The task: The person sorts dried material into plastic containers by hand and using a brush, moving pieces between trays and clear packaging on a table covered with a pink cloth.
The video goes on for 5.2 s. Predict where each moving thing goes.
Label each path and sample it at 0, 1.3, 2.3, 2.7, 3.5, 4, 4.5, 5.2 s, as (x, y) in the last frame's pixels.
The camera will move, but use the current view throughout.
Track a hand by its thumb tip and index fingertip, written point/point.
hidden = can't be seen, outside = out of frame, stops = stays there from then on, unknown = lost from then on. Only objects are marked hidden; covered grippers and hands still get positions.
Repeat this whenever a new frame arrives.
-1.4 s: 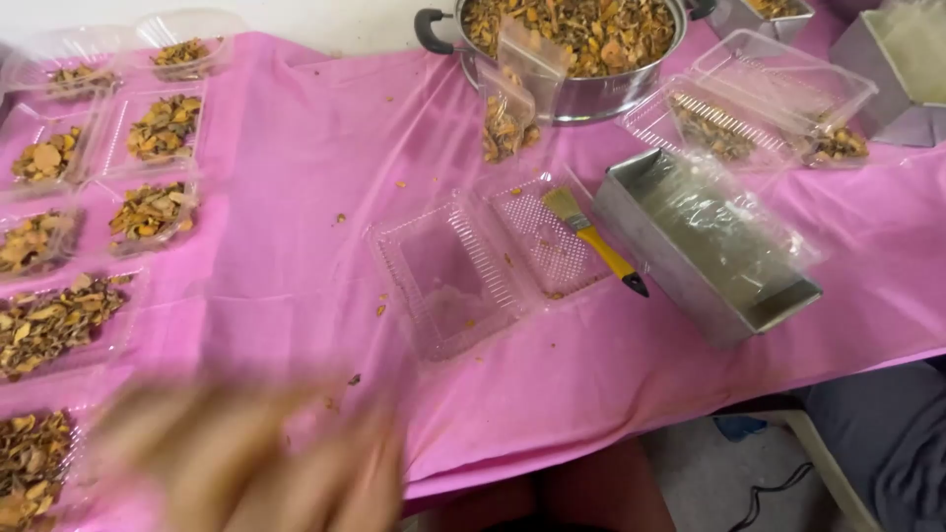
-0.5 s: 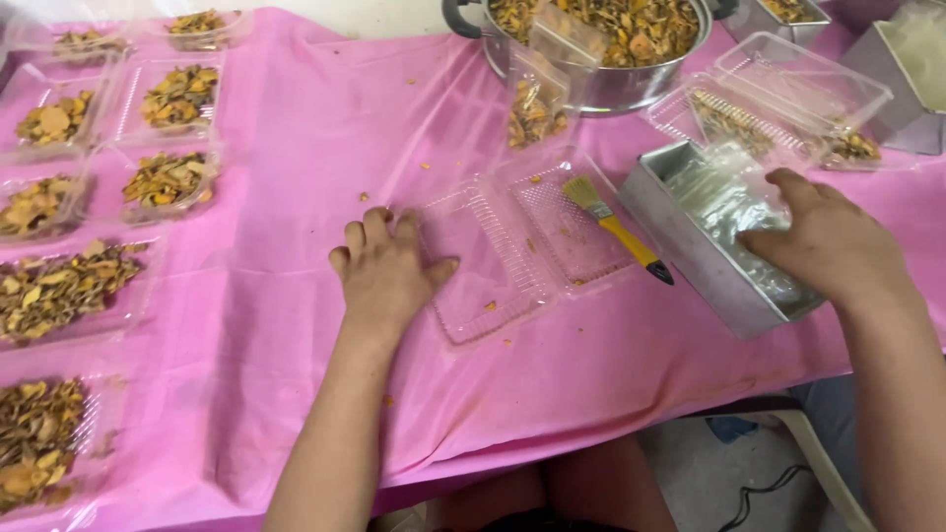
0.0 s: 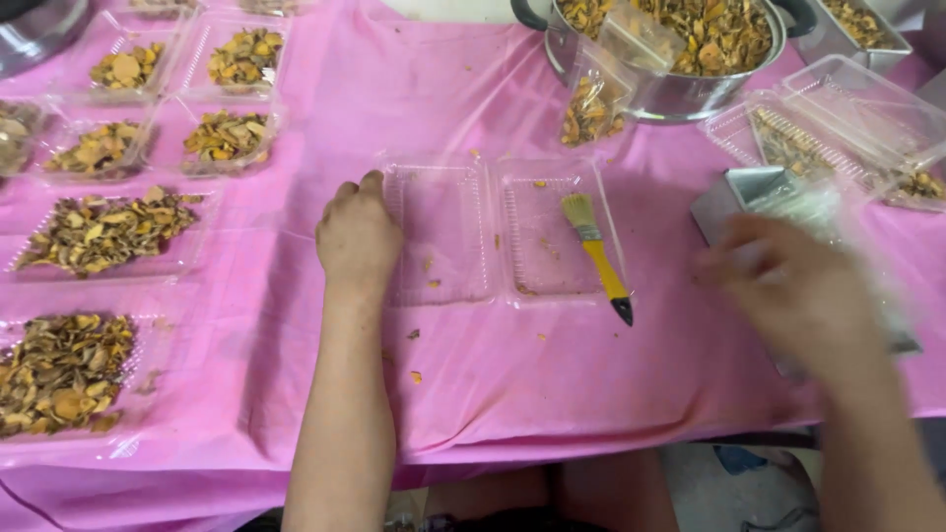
yellow-handled paintbrush: (597, 256) (585, 168) (586, 165) (582, 172) (585, 167) (621, 146) (637, 144) (674, 119)
near-empty clear clamshell container: (495, 232) (426, 167) (421, 63) stops
clear clamshell container filled with dried slices: (92, 296) (92, 296) (92, 296) (98, 297) (189, 289) (425, 260) (515, 242) (512, 241)
left hand: (376, 219)/(376, 181) (442, 225)/(440, 221) (251, 181)/(222, 158) (202, 277)/(196, 274) (287, 271)/(298, 283) (513, 234)/(519, 244) (589, 191)/(583, 192) (445, 207)/(429, 208)
right hand: (713, 261)/(733, 232) (593, 190)/(593, 155) (598, 185)/(600, 152) (594, 191)/(594, 156) (594, 190)/(593, 155) (633, 175)/(632, 135) (654, 174)/(651, 132) (677, 160)/(686, 117)

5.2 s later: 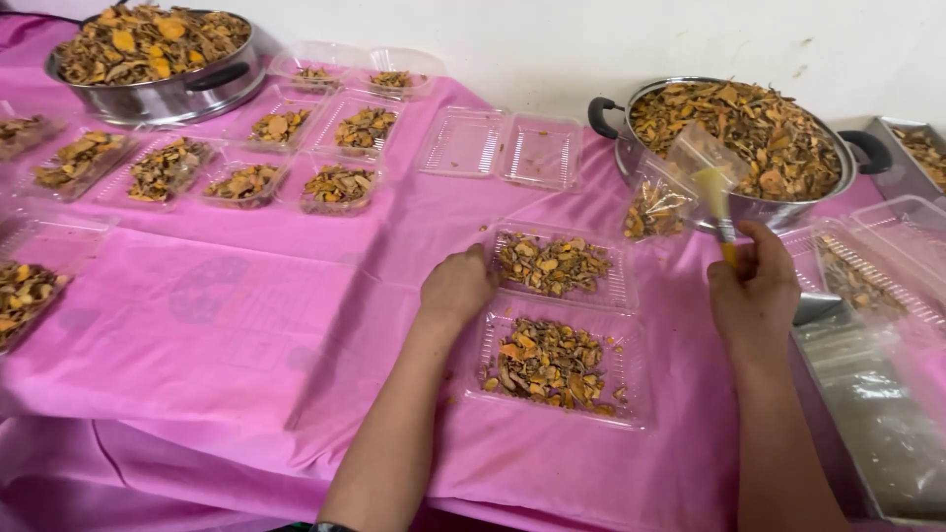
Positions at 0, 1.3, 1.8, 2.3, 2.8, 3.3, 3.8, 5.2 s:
yellow-handled paintbrush: (724, 228) (650, 248) (638, 252) (654, 251) (691, 263) (702, 265) (622, 311) (585, 314)
clear clamshell container filled with dried slices: (556, 312) (558, 304) (557, 302) (561, 309) (550, 358) (589, 362) (597, 352) (603, 345)
left hand: (499, 269)/(485, 268) (491, 266)/(488, 239) (484, 267)/(482, 244) (497, 282)/(487, 254) (498, 296)/(509, 270) (583, 278)/(597, 268) (492, 273)/(485, 270) (492, 267)/(481, 266)
right hand: (723, 265)/(736, 228) (656, 282)/(643, 267) (660, 300)/(632, 254) (647, 295)/(654, 240) (672, 251)/(668, 250) (677, 259)/(675, 255) (605, 304)/(596, 302) (552, 304)/(561, 312)

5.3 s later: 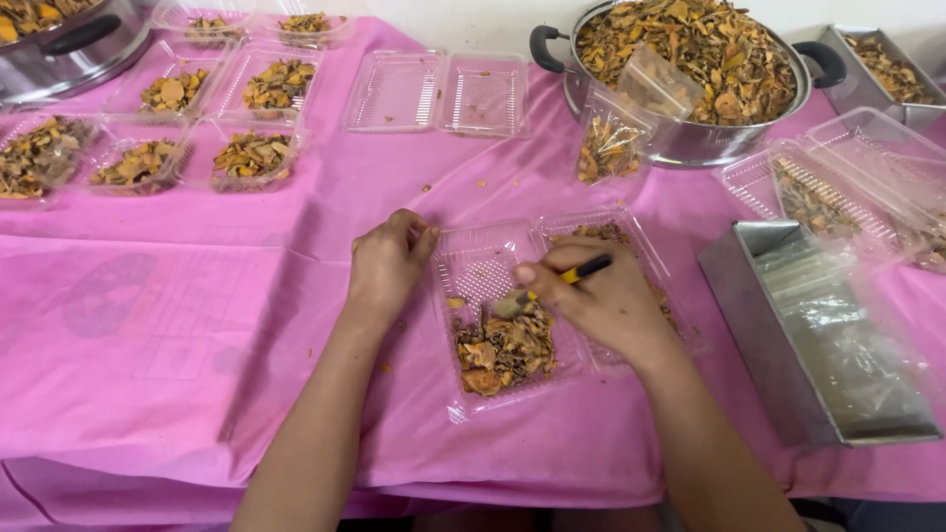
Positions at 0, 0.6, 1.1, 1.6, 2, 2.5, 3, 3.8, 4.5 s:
yellow-handled paintbrush: (550, 285) (567, 274) (566, 271) (548, 278) (505, 302) (525, 303) (553, 296) (589, 276) (660, 288)
left hand: (436, 232)/(424, 231) (429, 232)/(416, 230) (433, 231)/(422, 229) (435, 232)/(424, 229) (434, 233)/(423, 230) (434, 233)/(422, 230) (429, 233)/(417, 230) (482, 312)/(479, 313) (511, 288)/(519, 272)
right hand: (516, 269)/(531, 290) (534, 255)/(553, 282) (536, 247)/(551, 273) (519, 264)/(543, 282) (479, 299)/(490, 303) (493, 288)/(514, 304) (525, 280)/(545, 308) (571, 247)/(567, 268) (655, 259)/(625, 276)

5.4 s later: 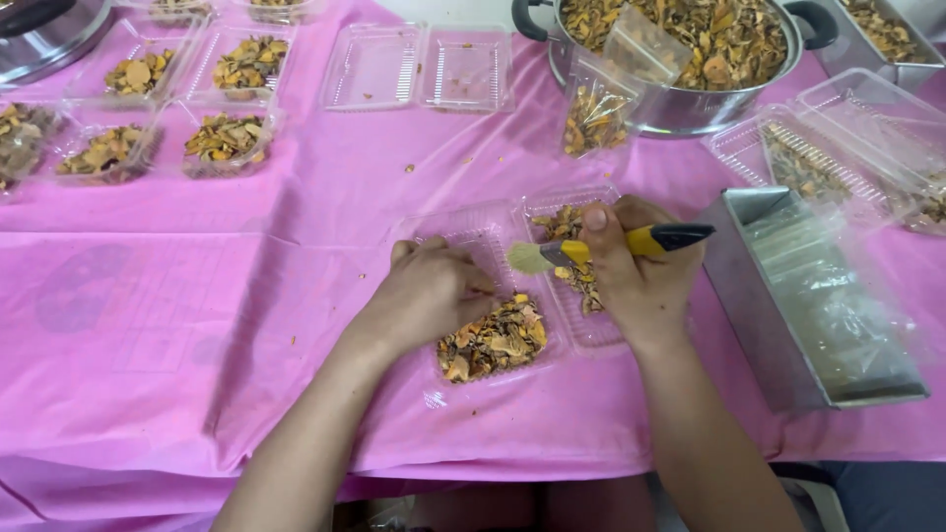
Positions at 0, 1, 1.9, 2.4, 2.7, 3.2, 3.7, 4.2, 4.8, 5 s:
yellow-handled paintbrush: (609, 247) (608, 270) (670, 234) (593, 238) (605, 241) (610, 238) (626, 203) (642, 198) (639, 195) (632, 201)
near-empty clear clamshell container: (418, 68) (418, 68) (418, 68) (418, 68) (415, 70) (455, 90) (440, 91) (455, 117) (454, 131) (458, 134)
left hand: (486, 298)/(493, 294) (477, 246)/(492, 257) (446, 183)/(445, 172) (371, 89)/(324, 97) (365, 76)/(299, 42) (420, 92)/(424, 40) (363, 96)/(333, 73) (387, 154)/(376, 172) (419, 209)/(412, 198) (479, 278)/(468, 262)
right hand: (585, 206)/(590, 249) (614, 243)/(605, 263) (682, 179)/(642, 228) (566, 210)/(580, 245) (588, 202)/(598, 238) (599, 197)/(610, 245) (599, 175)/(600, 201) (630, 164)/(627, 187) (628, 159)/(622, 182) (619, 167)/(614, 184)

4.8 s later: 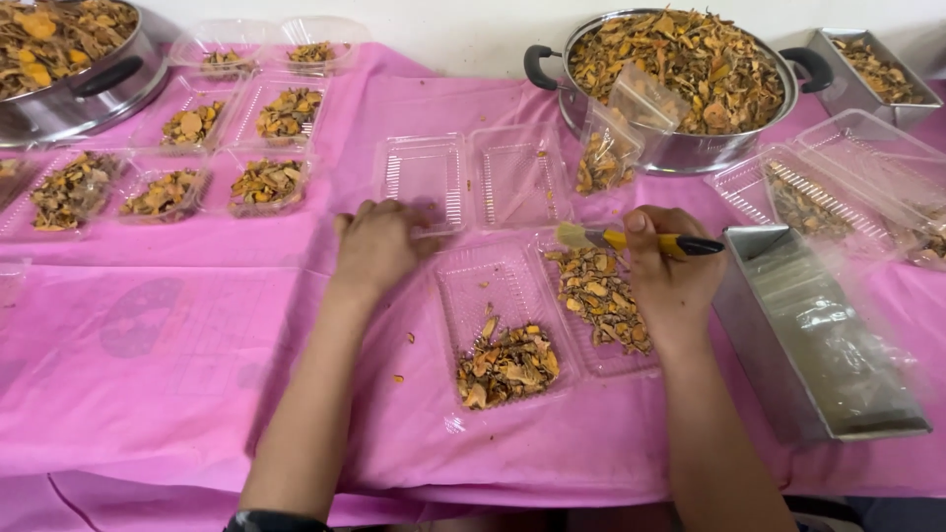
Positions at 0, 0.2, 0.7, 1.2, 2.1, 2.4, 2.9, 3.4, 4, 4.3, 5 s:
yellow-handled paintbrush: (637, 241) (631, 247) (605, 272) (583, 279) (588, 278) (608, 264) (611, 268) (578, 288) (559, 304) (575, 294) (596, 277)
small oval orange dried slice: hidden hidden (492, 308) (484, 261) (438, 201) (427, 214) stops
small orange dried chip: hidden hidden hidden hidden hidden hidden hidden (481, 248) (474, 233) (450, 227) (402, 217)
left hand: (436, 250)/(430, 240) (492, 314)/(481, 299) (488, 301)/(498, 276) (486, 247)/(496, 226) (428, 225)/(437, 214) (439, 243)/(438, 244) (508, 341)/(518, 338) (493, 265)/(499, 231) (458, 243)/(454, 187) (404, 215)/(409, 197) (506, 313)/(511, 311)
right hand: (625, 210)/(621, 228) (617, 217)/(614, 231) (591, 245)/(584, 255) (568, 262)/(565, 278) (570, 250)/(572, 272) (585, 238)/(590, 262) (588, 239)/(592, 257) (572, 276)/(571, 290) (539, 283)/(546, 304) (557, 268)/(555, 286) (583, 253)/(584, 280)

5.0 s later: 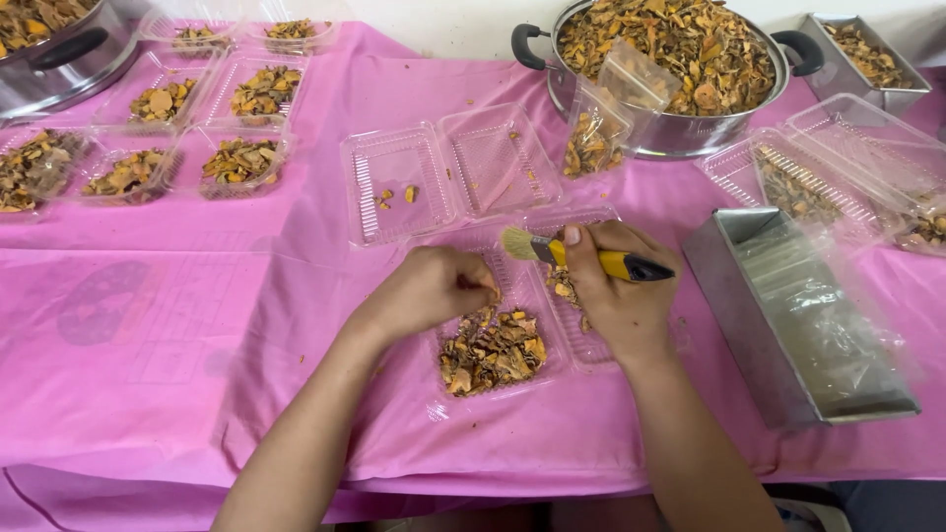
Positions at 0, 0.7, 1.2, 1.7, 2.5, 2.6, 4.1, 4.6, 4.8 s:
yellow-handled paintbrush: (585, 257) (583, 262) (596, 249) (588, 252) (579, 255) (581, 254) (563, 264) stops
long orange dried slice: (491, 300) (461, 253) (431, 252) (415, 229) (379, 177) stops
left hand: (492, 297)/(497, 295) (464, 230)/(471, 231) (425, 247)/(413, 250) (439, 252)/(435, 249) (411, 209)/(402, 165) (429, 227)/(425, 192) (392, 209)/(381, 167) (495, 317)/(491, 312) (482, 283)/(490, 271)
right hand: (572, 232)/(573, 260) (566, 243)/(562, 251) (584, 220)/(573, 244) (570, 228)/(565, 250) (566, 222)/(563, 254) (567, 223)/(565, 253) (545, 240)/(549, 263) (546, 238)/(548, 262) (552, 234)/(553, 255)

